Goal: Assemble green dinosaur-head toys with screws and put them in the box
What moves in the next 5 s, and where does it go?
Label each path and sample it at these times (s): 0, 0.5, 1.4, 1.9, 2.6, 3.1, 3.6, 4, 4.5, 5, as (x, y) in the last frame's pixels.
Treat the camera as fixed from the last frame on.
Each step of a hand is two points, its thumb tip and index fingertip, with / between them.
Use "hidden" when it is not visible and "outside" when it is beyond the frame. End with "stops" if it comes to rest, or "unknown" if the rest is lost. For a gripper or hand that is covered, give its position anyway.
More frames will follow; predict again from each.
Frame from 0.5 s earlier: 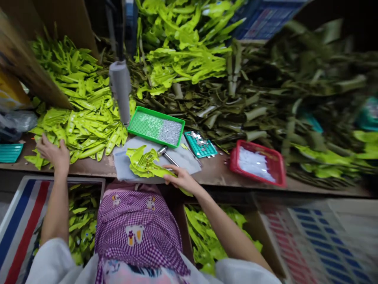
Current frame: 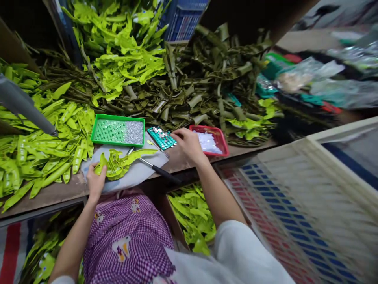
lime-green plastic dinosaur shell: (118, 164) (117, 161) (118, 165) (114, 165) (112, 165) (114, 166) (111, 174) (107, 169) (108, 165) (104, 165)
left hand: (104, 164)/(99, 163) (105, 165)/(100, 163) (105, 168)/(101, 166) (104, 169)/(100, 167) (104, 169)/(100, 168) (104, 168)/(101, 166) (103, 160)/(104, 153) (118, 211)/(107, 196) (83, 204)/(95, 195) (72, 192)/(82, 185)
right hand: (167, 135)/(164, 136) (167, 139)/(164, 138) (163, 144)/(162, 144) (125, 158)/(123, 159) (119, 162)/(114, 160) (120, 168)/(117, 152) (130, 187)/(126, 181) (109, 186)/(108, 179) (97, 172)/(99, 170) (117, 175)/(114, 174)

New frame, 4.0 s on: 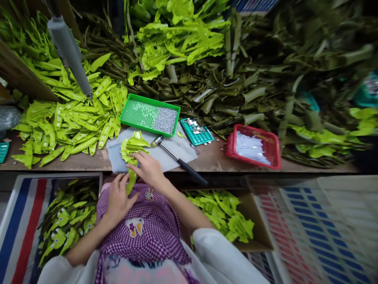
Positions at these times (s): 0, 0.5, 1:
left hand: (137, 194)/(129, 177) (106, 178)/(116, 174) (97, 165)/(106, 162)
right hand: (133, 168)/(132, 162) (122, 153)/(124, 152) (142, 160)/(139, 159)

